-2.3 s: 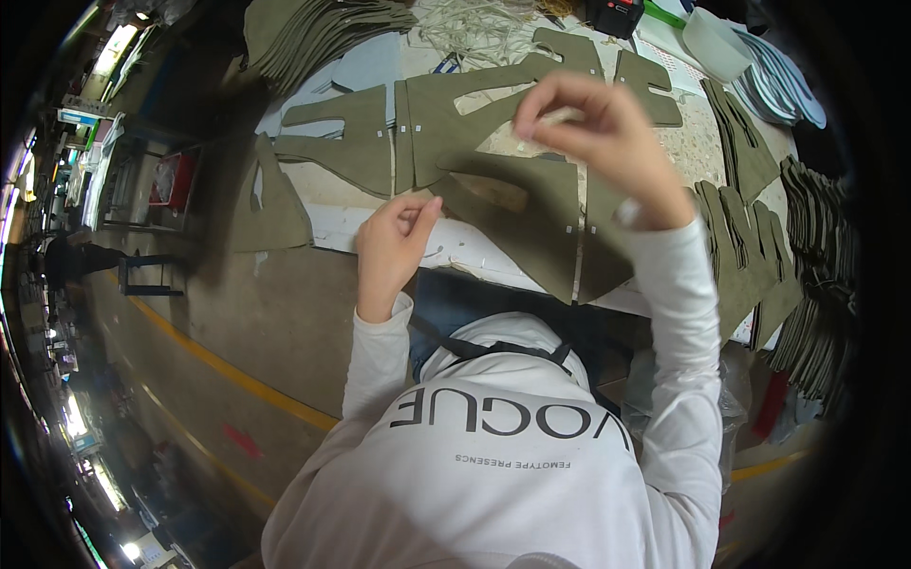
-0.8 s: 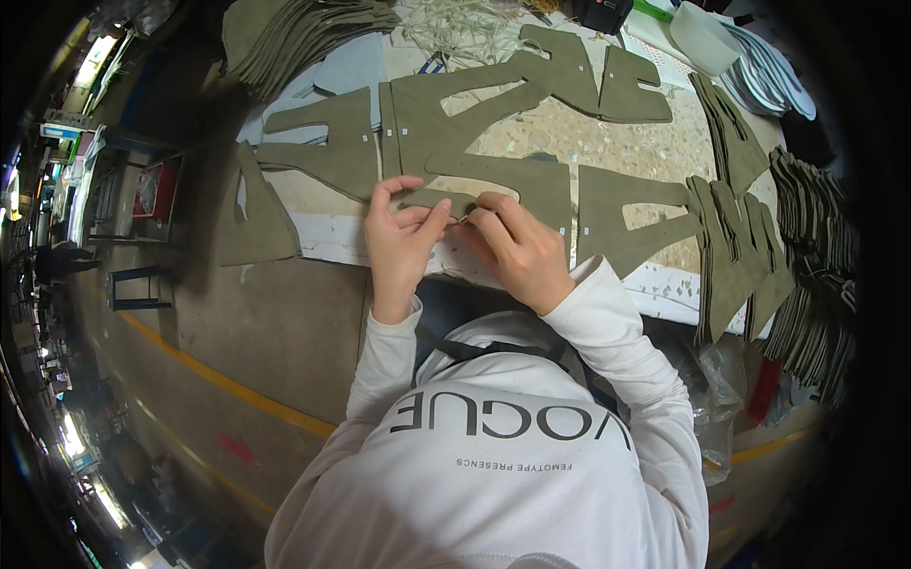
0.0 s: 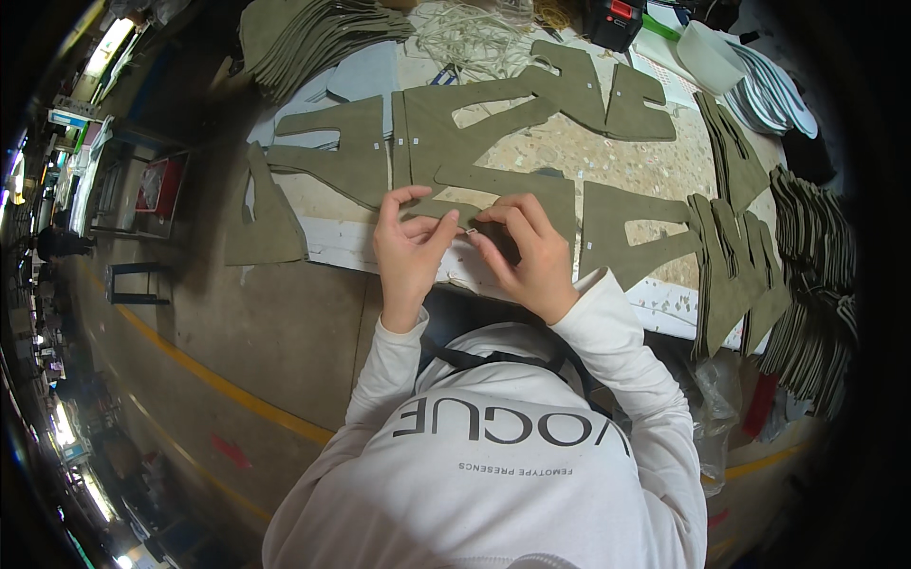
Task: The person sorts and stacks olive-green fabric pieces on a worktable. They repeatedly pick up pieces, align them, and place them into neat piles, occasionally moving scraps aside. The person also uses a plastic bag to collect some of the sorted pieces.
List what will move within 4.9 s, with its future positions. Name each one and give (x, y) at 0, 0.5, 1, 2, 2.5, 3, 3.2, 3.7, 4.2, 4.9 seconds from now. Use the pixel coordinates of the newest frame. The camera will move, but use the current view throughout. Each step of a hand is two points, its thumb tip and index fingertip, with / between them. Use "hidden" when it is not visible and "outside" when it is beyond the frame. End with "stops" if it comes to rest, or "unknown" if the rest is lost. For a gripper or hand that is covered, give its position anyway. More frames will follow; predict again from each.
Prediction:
small notched olive fabric piece: (581, 85) (581, 85) (581, 85) (584, 78) (560, 75) (541, 198) (536, 212) (530, 213) (544, 230) (538, 235)
small notched olive fabric piece: (633, 104) (633, 104) (633, 104) (627, 107) (682, 130) (624, 217) (615, 229) (602, 240) (609, 226) (588, 254)
left hand: (454, 215)/(426, 191) (456, 217)/(428, 192) (460, 223)/(438, 199) (585, 125)/(586, 106) (528, 8)/outside (525, 244)/(546, 226) (539, 287)/(552, 264) (528, 281)/(545, 263) (537, 305)/(561, 290) (469, 272)/(463, 268)
right hand: (480, 237)/(489, 228) (476, 238)/(483, 230) (477, 247)/(481, 237) (647, 124)/(661, 121) (698, 106)/(694, 87) (649, 254)/(657, 223) (625, 277)/(642, 243) (600, 301)/(626, 265) (583, 280)/(602, 246) (576, 210)/(582, 185)

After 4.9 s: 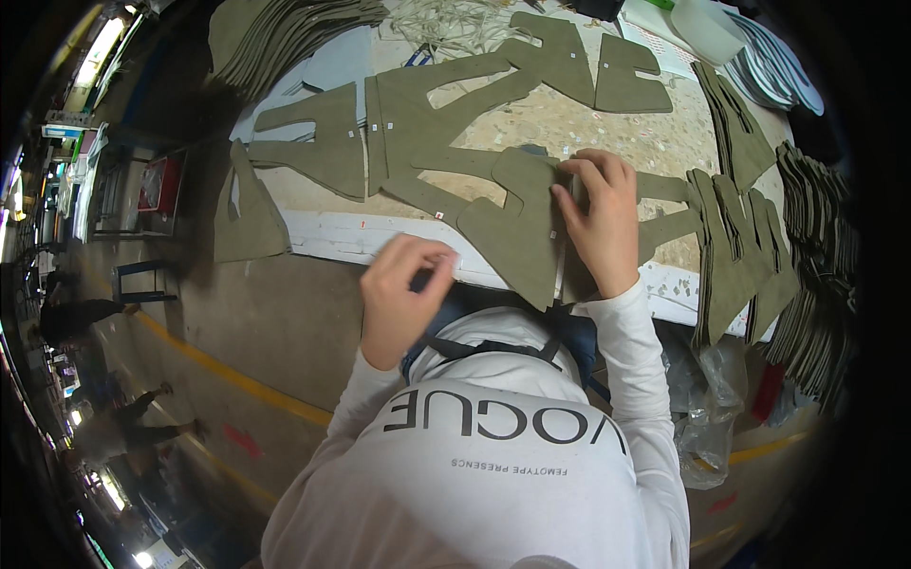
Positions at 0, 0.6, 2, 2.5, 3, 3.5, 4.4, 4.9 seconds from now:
large olive fabric piece with two long prongs: (448, 199) (448, 199) (527, 224) (491, 196) (409, 92) (258, 15) hidden hidden
large olive fabric piece with two long prongs: (658, 213) (656, 206) (541, 224) (498, 195) (380, 73) (247, 7) hidden hidden
large olive fabric piece with two long prongs: (410, 121) (410, 121) (410, 121) (410, 121) (410, 121) (410, 121) (400, 107) (617, 93)
left hand: (451, 258)/(443, 254) (522, 298)/(532, 284) (493, 257)/(501, 242) (509, 222)/(500, 207) (383, 41)/(432, 11) (221, 32)/(220, 12) (362, 196)/(355, 175) (310, 141)/(301, 130)
right hand: (564, 188)/(569, 161) (567, 199)/(577, 161) (566, 248)/(572, 214) (557, 220)/(523, 204) (594, 181)/(581, 165) (595, 185)/(582, 172) (409, 145)/(408, 131) (678, 11)/(666, 5)

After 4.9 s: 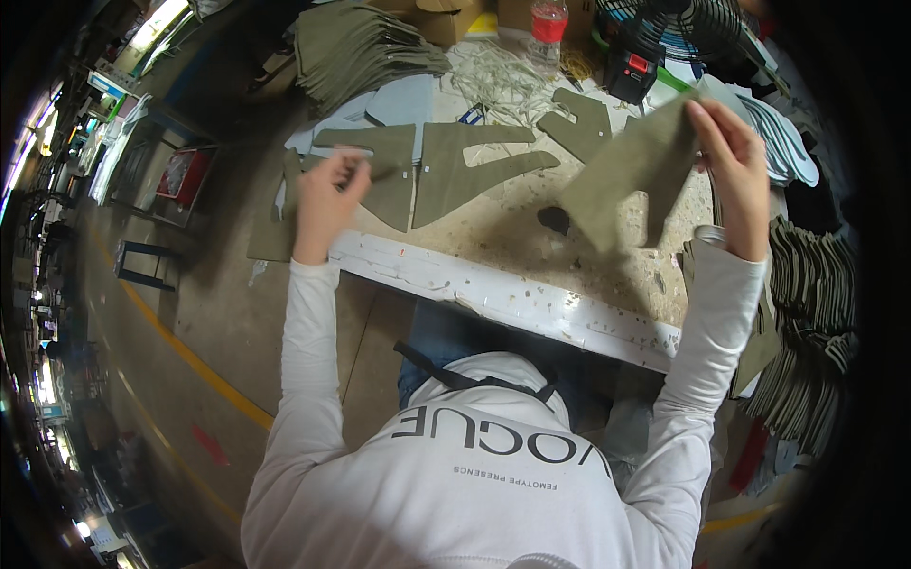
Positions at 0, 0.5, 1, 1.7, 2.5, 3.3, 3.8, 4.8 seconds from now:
large olive fabric piece with two long prongs: (390, 174) (526, 244) (539, 268) (534, 249) (539, 273) (472, 242) (509, 274) (512, 275)
large olive fabric piece with two long prongs: (633, 171) (615, 257) (587, 279) (606, 264) (585, 282) (585, 282) (669, 314) (584, 290)
left hand: (368, 167)/(362, 155) (533, 307)/(540, 291) (538, 351)/(547, 329) (521, 328)/(522, 285) (516, 323)/(515, 285) (470, 267)/(456, 211) (494, 304)/(489, 255) (518, 361)/(532, 344)
right hand: (691, 105)/(683, 98) (609, 311)/(608, 287) (556, 356)/(563, 326) (528, 289)/(537, 256) (575, 370)/(582, 324) (559, 268)/(591, 219) (693, 321)/(696, 266) (598, 320)/(605, 300)

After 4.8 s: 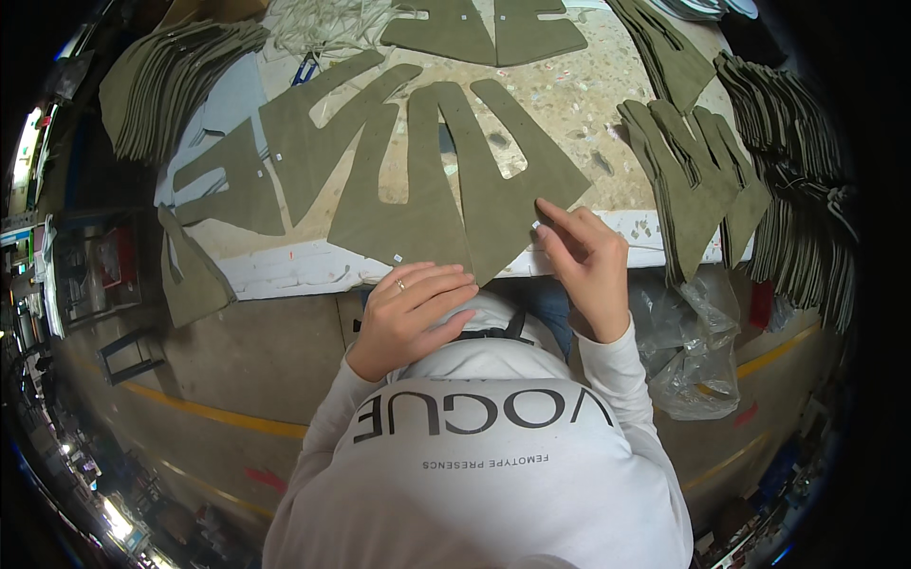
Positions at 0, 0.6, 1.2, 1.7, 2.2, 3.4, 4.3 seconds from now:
small notched olive fabric piece: (527, 31) (527, 31) (523, 21) (403, 168) (413, 232) (407, 228) (417, 233)
small notched olive fabric piece: (455, 28) (455, 28) (455, 28) (455, 28) (447, 24) (456, 26) (540, 190)
left hand: (466, 312)/(472, 291) (390, 46)/(368, 45) (399, 24)/(379, 20) (323, 11)/(313, 16) (405, 24)/(396, 18) outside (420, 159)/(418, 132)
right hand: (542, 232)/(542, 205) (549, 35)/(576, 36) (540, 28)/(549, 3) (462, 146)/(430, 115) (451, 218)/(428, 200) (580, 150)/(568, 138) (566, 189)/(603, 126)

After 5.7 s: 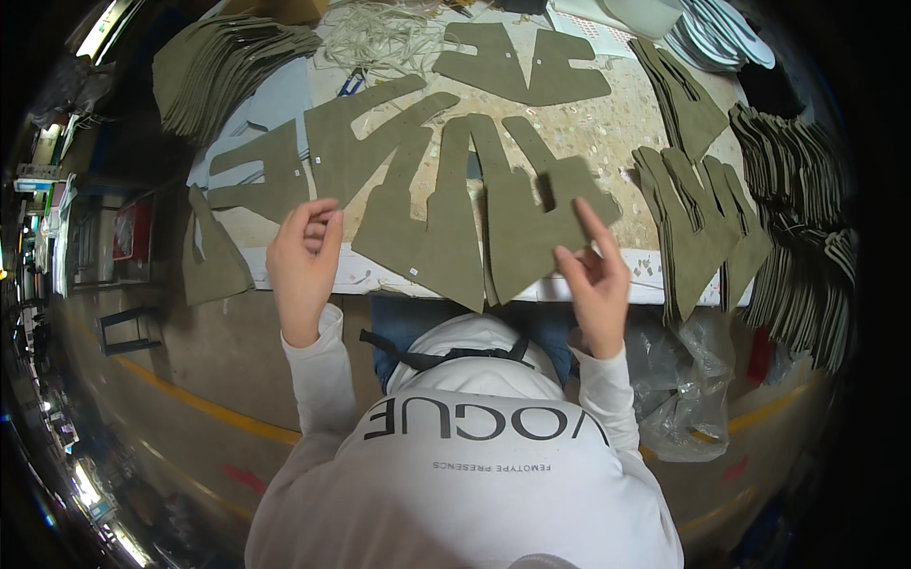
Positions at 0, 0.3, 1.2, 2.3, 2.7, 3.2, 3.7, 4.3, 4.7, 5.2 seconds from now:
large olive fabric piece with two long prongs: (431, 242) (431, 242) (431, 257) (432, 236) (409, 208) (685, 212) (777, 129) (802, 171) (820, 214) (797, 202)
large olive fabric piece with two long prongs: (520, 228) (520, 228) (613, 144) (432, 232) (413, 205) (708, 215) (790, 131) (810, 172) (828, 218) (804, 204)
small notched olive fabric piece: (538, 235) (528, 242) (622, 142) hidden hidden hidden hidden hidden hidden hidden
left hand: (341, 216)/(333, 203) (377, 249)/(354, 221) (403, 281)/(372, 230) (403, 279)/(377, 240) (363, 257)/(337, 210) (398, 228)/(400, 202) (411, 230)/(419, 215) (415, 230)/(423, 214) (648, 309)/(688, 283) (624, 328)/(670, 298)
right hand: (557, 251)/(579, 200) (550, 255)/(569, 205) (642, 157)/(639, 97) (441, 303)/(409, 270) (430, 273)/(376, 227) (710, 237)/(686, 151) (800, 119)/(788, 89) (830, 180)/(825, 145) (840, 234)/(843, 202) (816, 208)/(819, 171)

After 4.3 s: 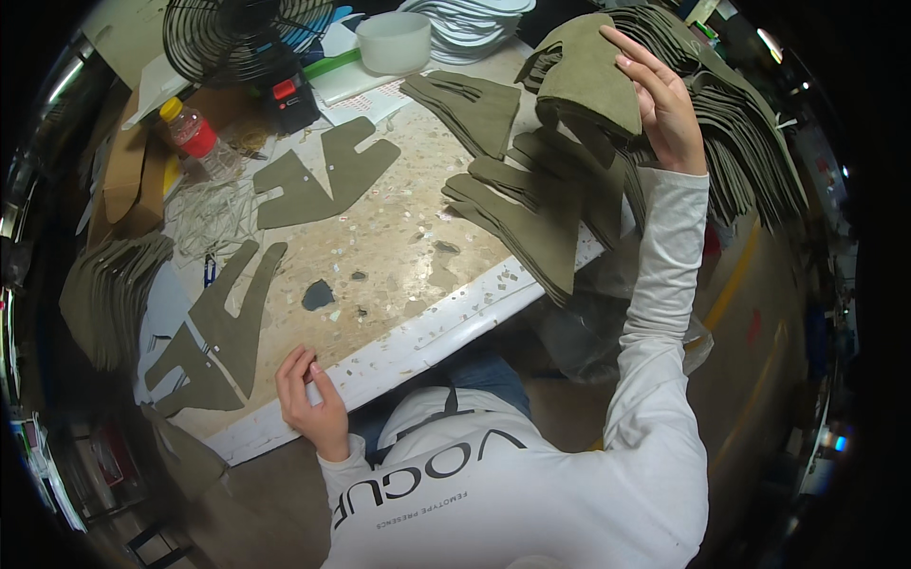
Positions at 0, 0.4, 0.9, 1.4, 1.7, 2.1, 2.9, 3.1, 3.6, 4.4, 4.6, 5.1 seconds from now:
large olive fabric piece with two long prongs: (591, 83) (631, 106) (592, 121) (493, 38) (483, 109) stops
large olive fabric piece with two long prongs: (591, 80) (630, 103) (591, 118) (492, 36) (483, 106) stops
large olive fabric piece with two long prongs: (228, 334) (228, 334) (228, 334) (228, 334) (228, 334) (228, 334) (232, 324) (246, 339) (355, 331) (375, 309) (382, 310) (381, 322)
large olive fabric piece with two long prongs: (196, 370) (196, 370) (196, 370) (196, 370) (196, 370) (196, 370) (196, 370) (196, 370) (196, 370) (278, 349) (329, 352) (342, 348)
left hand: (312, 365)/(310, 351) (540, 301)/(558, 258) (529, 332)/(550, 282) (517, 332)/(532, 290) (518, 331)/(533, 291) (528, 331)/(533, 298) (237, 353)/(220, 351) (246, 346)/(218, 325) (364, 371)/(335, 325) (311, 390)/(311, 371) (371, 400)/(378, 385) (392, 409)/(384, 389)
right hand: (625, 62)/(605, 35) (665, 99)/(652, 67) (620, 104)/(606, 67) (520, 30)/(513, 7) (501, 115)/(503, 92) (550, 100)/(549, 70) (333, 387)/(320, 384) (296, 385)/(280, 386) (438, 202)/(383, 202) (391, 387)/(370, 368) (415, 373)/(397, 362) (426, 380)/(404, 364)

